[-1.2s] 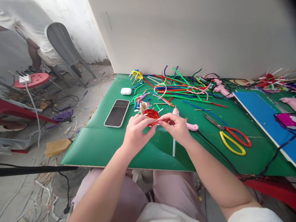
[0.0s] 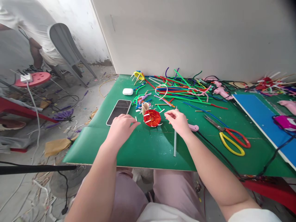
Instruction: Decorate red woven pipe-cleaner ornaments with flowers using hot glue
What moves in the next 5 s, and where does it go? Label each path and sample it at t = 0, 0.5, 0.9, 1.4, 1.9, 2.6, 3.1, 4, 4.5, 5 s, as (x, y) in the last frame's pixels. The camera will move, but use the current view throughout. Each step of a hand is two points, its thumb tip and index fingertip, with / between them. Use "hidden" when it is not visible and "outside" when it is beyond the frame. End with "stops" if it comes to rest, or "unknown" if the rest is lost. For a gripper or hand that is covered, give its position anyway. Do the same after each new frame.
red woven pipe-cleaner ornament: (152, 118) (152, 118) (152, 118) (152, 118) (152, 118) (151, 114) (158, 116) (160, 117) (160, 116) (165, 111)
left hand: (139, 124)/(138, 124) (134, 121)/(139, 119) (136, 118)/(139, 112) (139, 117)/(140, 113) (146, 117)/(145, 119) (143, 114)/(143, 117) (149, 117)/(148, 120) (151, 118)/(150, 122) (150, 117)/(150, 120) (149, 120)/(149, 107)
right hand: (166, 114)/(165, 115) (168, 113)/(165, 113) (164, 115)/(162, 116) (164, 116)/(161, 117) (160, 119)/(157, 119) (163, 116)/(162, 112) (169, 114)/(170, 112) (172, 114)/(173, 114) (169, 114)/(171, 114) (176, 111)/(177, 114)

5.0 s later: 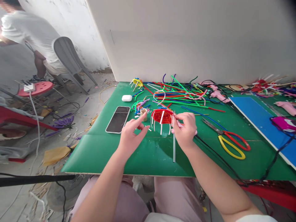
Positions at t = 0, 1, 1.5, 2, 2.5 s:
red woven pipe-cleaner ornament: (162, 117) (155, 126) (155, 125) (154, 128) (155, 131)
left hand: (147, 126)/(147, 113) (147, 128)/(150, 125) (146, 129)/(152, 123) (149, 133)/(153, 127) (151, 130)/(152, 129)
right hand: (173, 117)/(173, 120) (163, 126)/(163, 127) (161, 128)/(162, 127) (160, 129)/(160, 128) (158, 131)/(156, 129)

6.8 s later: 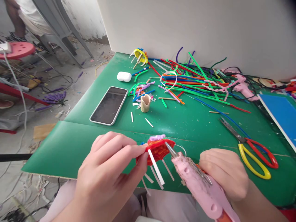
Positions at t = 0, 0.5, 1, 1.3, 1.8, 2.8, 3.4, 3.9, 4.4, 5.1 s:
red woven pipe-cleaner ornament: (158, 149) (158, 149) (159, 148) (157, 146) (157, 146) (158, 146) (156, 145) (129, 124) (33, 36) (38, 84)
pink hot glue gun: hidden hidden (213, 179) (214, 180) (211, 179) (214, 180) (224, 177) (212, 124) (195, 125) (196, 129)
short white strip: (132, 117) (132, 117) (132, 117) (132, 117) (132, 117) (132, 117) (132, 117) (132, 117) (132, 117) (116, 124)
left hand: (143, 152)/(147, 154) (144, 150)/(148, 153) (144, 150)/(149, 153) (142, 150)/(149, 152) (143, 149)/(149, 151) (145, 151)/(147, 151) (141, 150)/(144, 150) (109, 122)/(109, 123) outside outside/(9, 87)

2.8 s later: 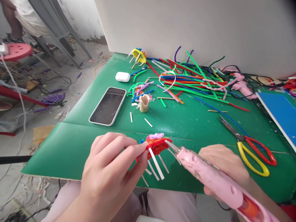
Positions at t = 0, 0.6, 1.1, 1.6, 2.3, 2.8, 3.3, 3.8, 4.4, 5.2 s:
red woven pipe-cleaner ornament: (157, 146) (155, 145) (128, 124) (28, 38) (35, 86) (38, 88) (53, 88) (56, 87) hidden hidden
pink hot glue gun: (213, 178) (223, 175) (211, 122) (194, 124) (195, 128) stops
short white strip: (131, 117) (131, 117) (131, 117) (131, 117) (118, 124) (118, 121) (108, 120) hidden hidden hidden
left hand: (144, 151)/(146, 151) (140, 150)/(143, 149) (108, 122)/(107, 124) outside outside/(6, 89) outside/(13, 90) (12, 87)/(28, 91) (14, 87)/(25, 89) unknown
right hand: (203, 176)/(202, 176) (219, 198)/(208, 183) (206, 132)/(217, 129) (196, 129)/(197, 120) (131, 119)/(130, 121) (128, 120)/(129, 120) (127, 120)/(128, 117) (108, 130)/(104, 121) unknown

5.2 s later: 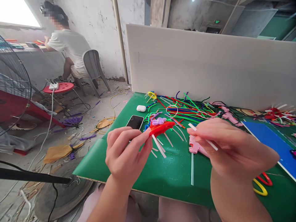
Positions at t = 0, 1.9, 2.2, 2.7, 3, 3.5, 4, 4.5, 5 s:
red woven pipe-cleaner ornament: (160, 128) (165, 133) stops
left hand: (146, 136)/(150, 135) (148, 144)/(154, 144) stops

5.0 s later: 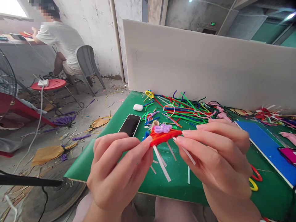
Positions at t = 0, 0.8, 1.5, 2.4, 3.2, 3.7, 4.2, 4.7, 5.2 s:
short white strip: (185, 151) (184, 153) (185, 152) (184, 151) (181, 147) (186, 142) (187, 148) (184, 146) (183, 152)
right hand: (184, 140)/(180, 140) (181, 142)/(177, 143) (182, 140)/(178, 140) (180, 139)/(178, 140) (178, 135)/(181, 138) (187, 132)/(188, 132) (204, 122)/(208, 115) (186, 141)/(185, 137) (182, 144)/(179, 144)

